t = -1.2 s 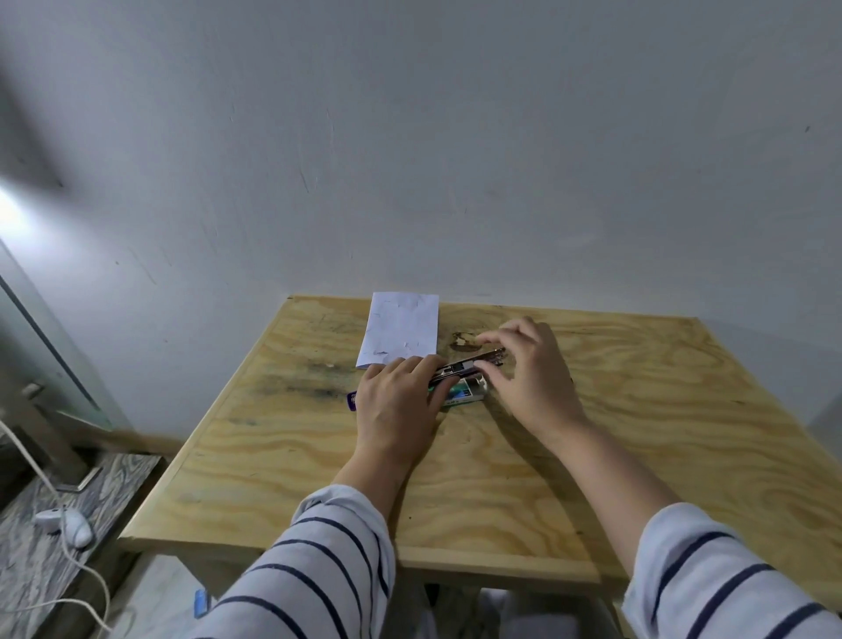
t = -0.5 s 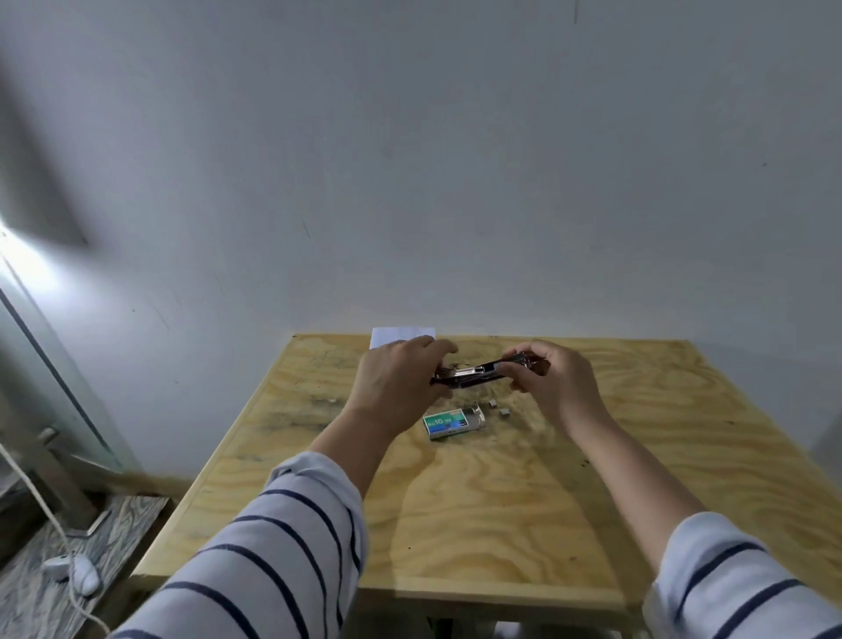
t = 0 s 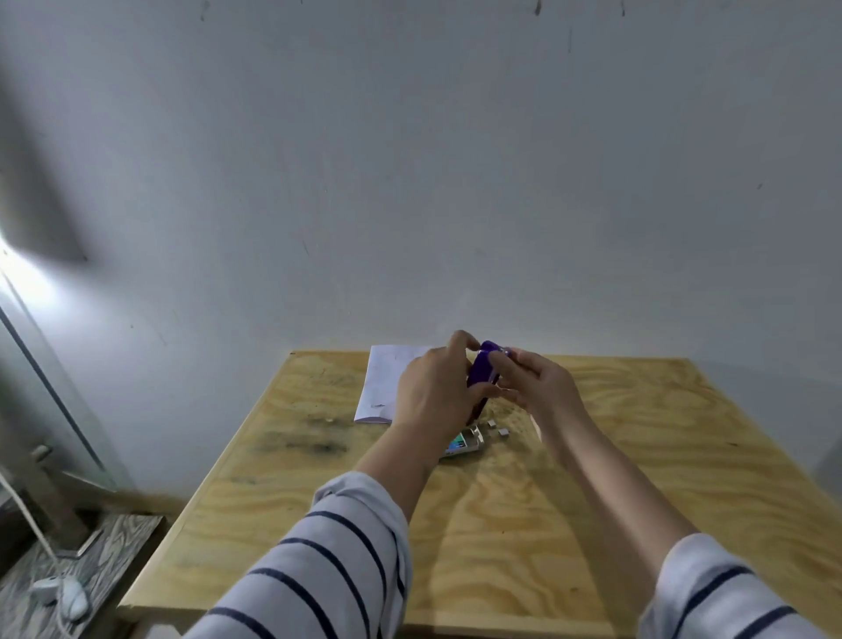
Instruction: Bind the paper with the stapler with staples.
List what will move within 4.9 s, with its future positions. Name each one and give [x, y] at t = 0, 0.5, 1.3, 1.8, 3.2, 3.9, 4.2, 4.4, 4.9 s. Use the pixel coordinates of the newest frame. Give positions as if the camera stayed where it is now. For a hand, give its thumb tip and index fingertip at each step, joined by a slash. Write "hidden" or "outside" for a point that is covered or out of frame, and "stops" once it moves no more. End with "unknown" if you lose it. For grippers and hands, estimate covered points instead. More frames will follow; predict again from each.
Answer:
purple stapler: [483, 370] [517, 414] [526, 422] [521, 403] [474, 384] [473, 386] [473, 392] [474, 399] [476, 422]
white folded paper: [389, 381] [401, 378] [415, 350] [453, 396] [434, 332] [449, 342] [452, 350] [447, 354] [447, 377]
left hand: [498, 382]/[475, 344] [378, 385]/[361, 379] [377, 366]/[389, 353] [409, 365]/[442, 357] [433, 346]/[405, 335] [446, 348]/[435, 353] [442, 323]/[430, 335] [454, 362]/[429, 374] [454, 389]/[430, 391]
right hand: [490, 357]/[490, 354] [519, 379]/[505, 396] [536, 366]/[514, 393] [473, 378]/[478, 382] [468, 377]/[451, 379] [466, 379]/[453, 383] [463, 387]/[451, 395] [460, 395]/[448, 400] [461, 416]/[456, 416]

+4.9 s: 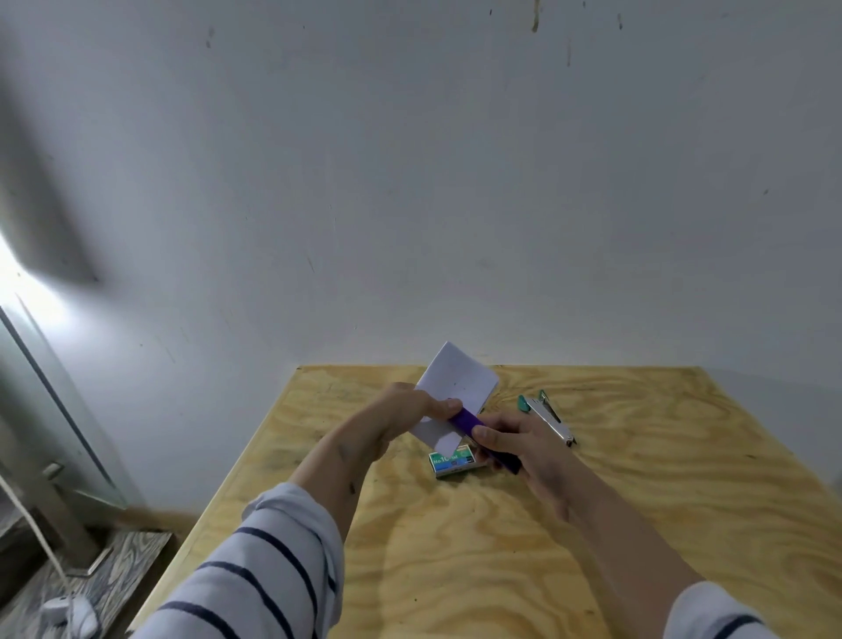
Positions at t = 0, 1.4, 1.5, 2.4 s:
purple stapler: [484, 437] [571, 414] stops
left hand: [461, 404]/[437, 405] [432, 405]/[431, 392] [431, 399]/[430, 389] [460, 463]/[455, 437]
right hand: [469, 432]/[463, 431] [555, 405]/[584, 412] [558, 406]/[586, 405] [502, 468]/[485, 450]

